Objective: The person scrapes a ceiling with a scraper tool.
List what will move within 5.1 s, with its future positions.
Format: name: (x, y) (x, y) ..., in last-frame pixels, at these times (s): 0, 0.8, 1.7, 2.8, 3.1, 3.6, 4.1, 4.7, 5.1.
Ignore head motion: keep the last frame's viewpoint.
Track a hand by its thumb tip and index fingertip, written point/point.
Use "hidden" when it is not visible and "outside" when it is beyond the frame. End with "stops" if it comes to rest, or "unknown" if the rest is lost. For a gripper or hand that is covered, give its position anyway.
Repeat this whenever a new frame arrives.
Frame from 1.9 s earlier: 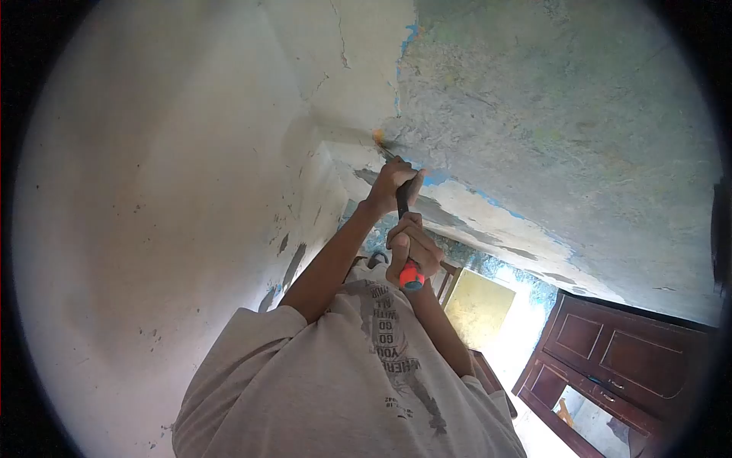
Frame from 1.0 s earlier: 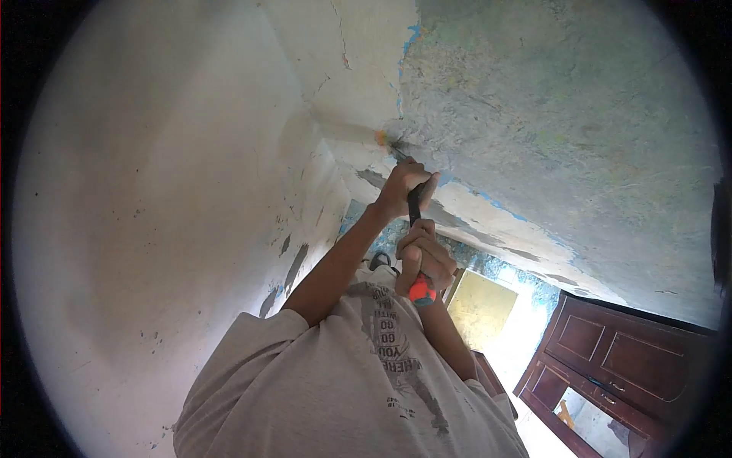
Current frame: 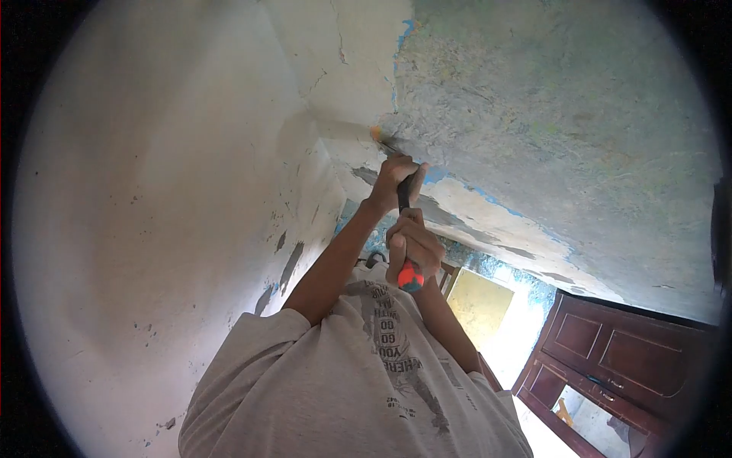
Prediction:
long scraper with orange and black handle: (404, 200) (418, 224) (412, 226) (415, 224) (415, 222) (418, 223) (417, 222) (420, 222) (412, 218)
left hand: (423, 169)/(410, 182) (421, 206)/(414, 204) (402, 179)/(412, 190) (402, 172)/(412, 191) (401, 171)/(411, 186) (405, 171)/(413, 186) (403, 172)/(412, 188) (407, 173)/(412, 188) (402, 167)/(407, 181)
right hand: (400, 228)/(397, 246) (437, 270)/(429, 251) (413, 258)/(419, 234) (418, 254)/(422, 230) (420, 254)/(424, 228) (423, 251)/(426, 226) (423, 252)/(425, 226) (428, 250)/(430, 225) (421, 245)/(423, 221)

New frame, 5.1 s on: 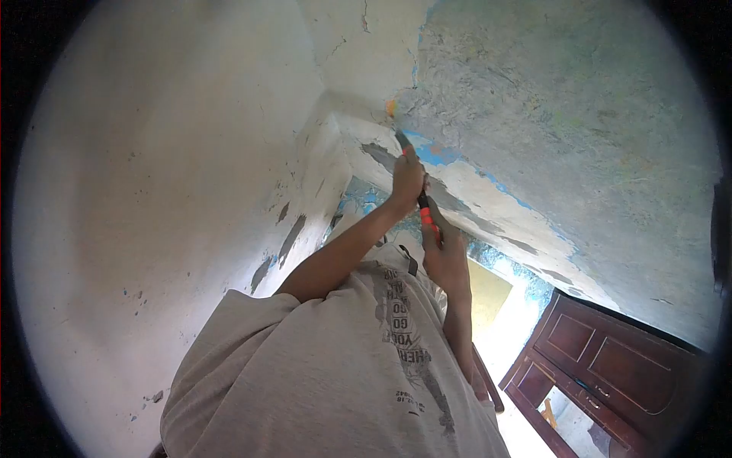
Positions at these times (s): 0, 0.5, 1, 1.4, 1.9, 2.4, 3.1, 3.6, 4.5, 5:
long scraper with orange and black handle: (422, 197) (421, 195) (408, 193) (409, 190) (411, 187) (409, 185) (409, 182) (406, 179) (408, 180) (415, 187)
left hand: (415, 145)/(419, 160) (406, 139)/(419, 155) (400, 132)/(413, 150) (399, 132)/(413, 149) (402, 129)/(416, 146) (400, 129)/(414, 147) (400, 127)/(415, 144) (399, 127)/(411, 146) (400, 130)/(413, 147) (407, 131)/(420, 150)
right hand: (430, 226)/(433, 201) (425, 235)/(431, 215) (406, 235)/(418, 207) (408, 232)/(418, 205) (407, 234)/(419, 207) (404, 227)/(418, 200) (406, 223)/(417, 195) (403, 222)/(414, 193) (406, 218)/(416, 193) (419, 228)/(427, 201)

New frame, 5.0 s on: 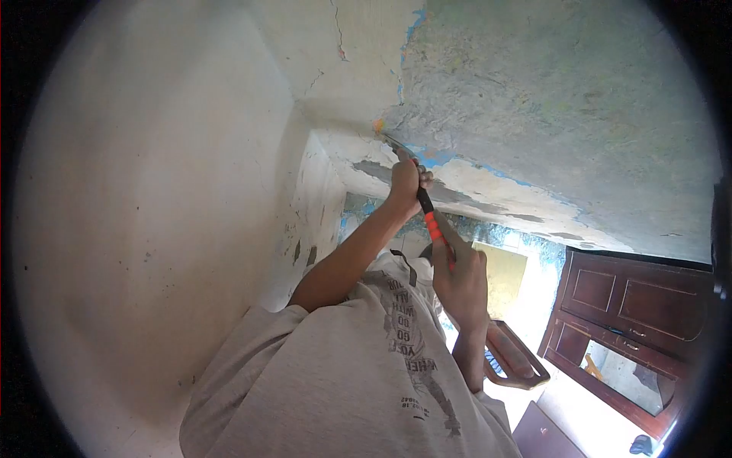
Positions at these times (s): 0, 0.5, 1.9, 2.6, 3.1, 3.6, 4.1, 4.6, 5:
long scraper with orange and black handle: (424, 200) (432, 198) (435, 197) (435, 198) (427, 192) (433, 195) (431, 192) (439, 198) (431, 215)
left hand: (400, 145)/(417, 161) (402, 135)/(420, 151) (409, 141)/(420, 155) (419, 143)/(423, 155) (412, 143)/(416, 153) (419, 141)/(422, 151) (412, 136)/(419, 149) (405, 146)/(420, 156) (402, 153)/(418, 169)
right hand: (442, 243)/(443, 214) (454, 252)/(454, 218) (470, 233)/(445, 250) (471, 240)/(444, 256) (456, 220)/(434, 240) (462, 241)/(438, 255) (462, 227)/(439, 249) (475, 245)/(461, 247) (445, 249)/(446, 226)

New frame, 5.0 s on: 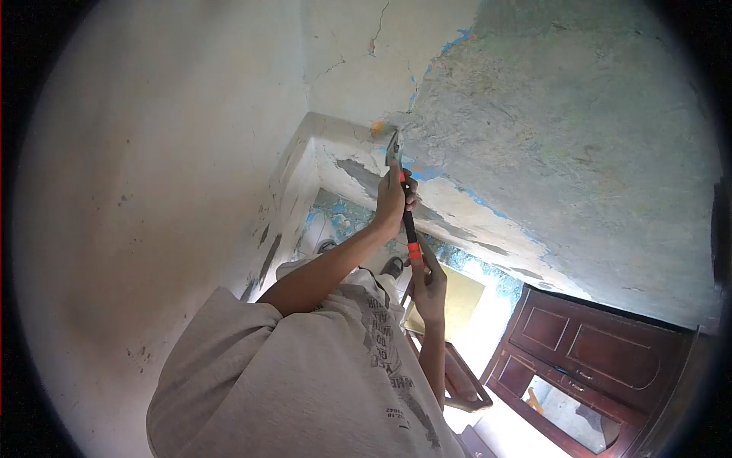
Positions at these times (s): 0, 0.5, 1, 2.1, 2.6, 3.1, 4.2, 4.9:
long scraper with orange and black handle: (409, 226) (412, 219) (407, 223) (410, 223) (414, 222) (418, 223) (432, 212) (430, 202)
left hand: (395, 160)/(407, 179) (392, 156)/(406, 175) (386, 153)/(400, 175) (389, 157)/(403, 178) (390, 150)/(404, 172) (390, 148)/(406, 170) (405, 152)/(421, 168) (408, 145)/(421, 161)
right hand: (416, 261)/(421, 240) (418, 254)/(422, 227) (414, 252)/(419, 226) (418, 255)/(420, 231) (422, 254)/(423, 230) (421, 253)/(423, 228) (436, 280)/(448, 251) (452, 233)/(432, 251)

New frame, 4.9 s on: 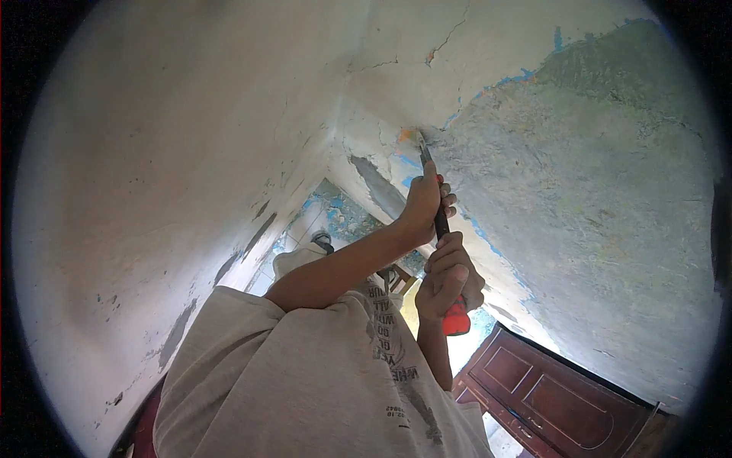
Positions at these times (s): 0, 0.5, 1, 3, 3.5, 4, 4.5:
long scraper with orange and black handle: (441, 223) (432, 218) (421, 217) (423, 214) (424, 217) (429, 224) (430, 225)
left hand: (432, 161)/(441, 180) (428, 159)/(434, 178) (422, 159)/(429, 178) (422, 163)/(427, 180) (420, 159)/(427, 178) (425, 161)/(429, 181) (427, 162)/(433, 183)
right hand: (459, 259)/(434, 271) (441, 257)/(416, 268) (423, 261)/(407, 268) unknown

